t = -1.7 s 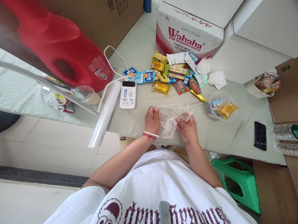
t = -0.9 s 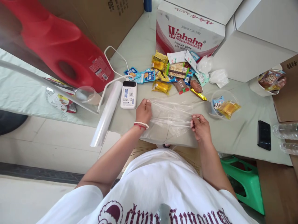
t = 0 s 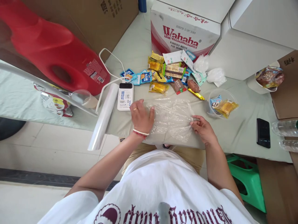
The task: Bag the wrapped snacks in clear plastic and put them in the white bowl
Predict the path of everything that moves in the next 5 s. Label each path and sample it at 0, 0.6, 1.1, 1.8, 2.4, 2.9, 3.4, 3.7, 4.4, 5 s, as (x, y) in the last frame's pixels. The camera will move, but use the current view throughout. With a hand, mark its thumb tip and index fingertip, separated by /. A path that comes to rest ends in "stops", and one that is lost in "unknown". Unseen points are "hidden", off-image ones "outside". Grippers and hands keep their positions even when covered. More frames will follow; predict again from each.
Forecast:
clear plastic sheet: (170, 119) (169, 119) (169, 121) (167, 121) (166, 125) (166, 122) stops
yellow cake packet: (158, 88) (158, 88) (158, 88) (161, 88) (165, 114) stops
thin yellow snack stick: (196, 94) (196, 94) (196, 94) (196, 94) (196, 94) (196, 94) (193, 93) (191, 93) (162, 124) (165, 120)
left hand: (151, 108)/(144, 102) (156, 126)/(156, 119) (157, 113)/(156, 102) (156, 118)/(153, 106) (147, 125)/(155, 119) (142, 127)/(152, 126) (147, 125)/(145, 127) (145, 132)/(151, 120) (143, 133)/(150, 118) (147, 139)/(151, 131)
right hand: (190, 122)/(192, 117) (198, 127)/(198, 123) (188, 105)/(188, 107) (164, 95)/(165, 86) (175, 143)/(173, 127) (182, 141)/(177, 140) (195, 101)/(196, 98) (196, 98)/(196, 95) (166, 127)/(164, 121) (178, 130)/(175, 131)

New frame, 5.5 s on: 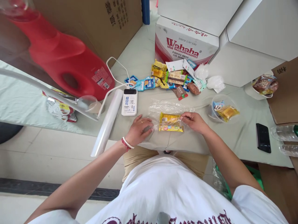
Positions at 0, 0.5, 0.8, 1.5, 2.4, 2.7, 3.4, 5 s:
clear plastic sheet: (170, 118) (169, 114) (170, 114) (170, 117) (165, 124) (164, 126) (170, 126) (173, 120)
yellow cake packet: (170, 119) (170, 119) (170, 119) (170, 119) (166, 121) (165, 123) (170, 123) (172, 117)
thin yellow snack stick: (171, 128) (171, 128) (171, 128) (171, 128) (164, 129) (163, 131) (169, 133) (175, 125)
left hand: (153, 129)/(153, 126) (151, 112)/(148, 120) (151, 113)/(149, 118) (160, 111)/(160, 109) (160, 113)/(157, 113) (150, 120)/(151, 120) (168, 126)/(169, 121) (164, 126)/(168, 125)
right hand: (180, 118)/(181, 122) (181, 113)/(183, 118) (186, 117)/(186, 115) (168, 104)/(168, 102) (171, 127)/(161, 122) (171, 131)/(161, 124) (178, 139)/(170, 136) (175, 127)/(176, 120)

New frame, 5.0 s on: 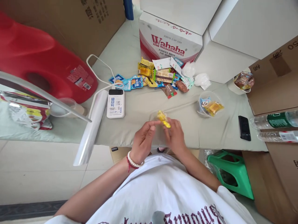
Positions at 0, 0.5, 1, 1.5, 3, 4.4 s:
clear plastic sheet: (163, 119) (209, 101) (212, 104) (220, 92) (224, 89) (224, 89)
yellow cake packet: (162, 116) (210, 100) (212, 102) (219, 91) (222, 87) (222, 87)
thin yellow snack stick: (165, 123) (211, 105) (215, 106) (225, 93) (227, 90) (227, 90)
translucent plastic bowl with snacks: (210, 105) (210, 105) (210, 105) (220, 97) (222, 94) (222, 94)
clear plastic sheet: hidden hidden hidden hidden (175, 121) (166, 123)
left hand: (153, 125)/(158, 125) (146, 135)/(147, 134) (146, 137)/(150, 137) (146, 137)/(150, 137) (175, 127)/(176, 129) (164, 124)/(160, 125)
right hand: (165, 126)/(166, 119) (217, 96)/(216, 99) (221, 96)/(223, 95) (211, 103)/(210, 96) (183, 124)/(179, 124) (170, 122)/(172, 125)

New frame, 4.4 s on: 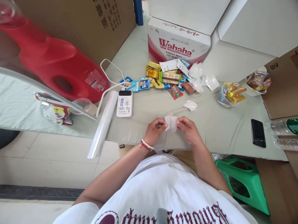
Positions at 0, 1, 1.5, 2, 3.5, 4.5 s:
clear plastic sheet: (171, 123) (201, 130) (178, 127) (173, 119) (163, 117) (168, 122)
left hand: (168, 125)/(165, 125) (172, 131)/(174, 125) (174, 124)/(171, 125) (162, 114)/(160, 118) (157, 121)/(154, 122) (166, 119)/(163, 121)
right hand: (175, 123)/(176, 126) (207, 119)/(205, 121) (184, 119)/(188, 123) (177, 124)/(180, 121) (174, 122)/(176, 117) (178, 121)/(180, 117)

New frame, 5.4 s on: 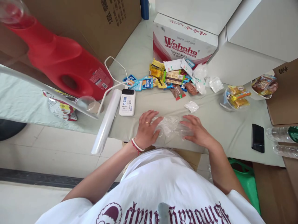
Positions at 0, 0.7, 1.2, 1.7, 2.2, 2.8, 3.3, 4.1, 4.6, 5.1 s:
clear plastic sheet: (170, 126) (178, 121) (172, 117) (177, 123) (173, 121) (174, 124) (172, 127) stops
green-edged wafer packet: (174, 78) (174, 78) (174, 78) (174, 78) (174, 78) (174, 78) (170, 76) (174, 113) (171, 123) (183, 121)
left hand: (159, 128)/(161, 120) (152, 110)/(152, 115) (152, 109)/(152, 115) (155, 110)/(149, 106) (164, 119)/(165, 120) (157, 132)/(158, 120) stops
right hand: (184, 133)/(181, 123) (202, 117)/(203, 116) (181, 123)/(178, 122) (159, 139)/(160, 140) (162, 141)/(160, 140) (191, 111)/(189, 112) (170, 77)/(171, 73) (175, 116)/(175, 112) (172, 130)/(171, 119) (181, 128)/(183, 121)

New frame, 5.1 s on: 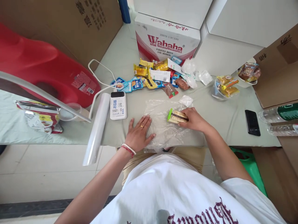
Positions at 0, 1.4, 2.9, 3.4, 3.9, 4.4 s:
clear plastic sheet: (168, 124) (167, 118) (167, 119) (169, 121) (172, 119) (168, 119)
green-edged wafer packet: (178, 116) (168, 121) (167, 120) (167, 123) (171, 120) (168, 120)
left hand: (154, 133)/(153, 119) (145, 114)/(145, 115) (140, 118)/(145, 116) (155, 120)/(152, 124) (167, 124)/(170, 122) (166, 126)/(171, 122)
right hand: (178, 124)/(179, 117) (192, 118)/(191, 120) (169, 132)/(159, 125) (164, 135)/(160, 129) (182, 119)/(183, 114) (172, 116)/(172, 118)

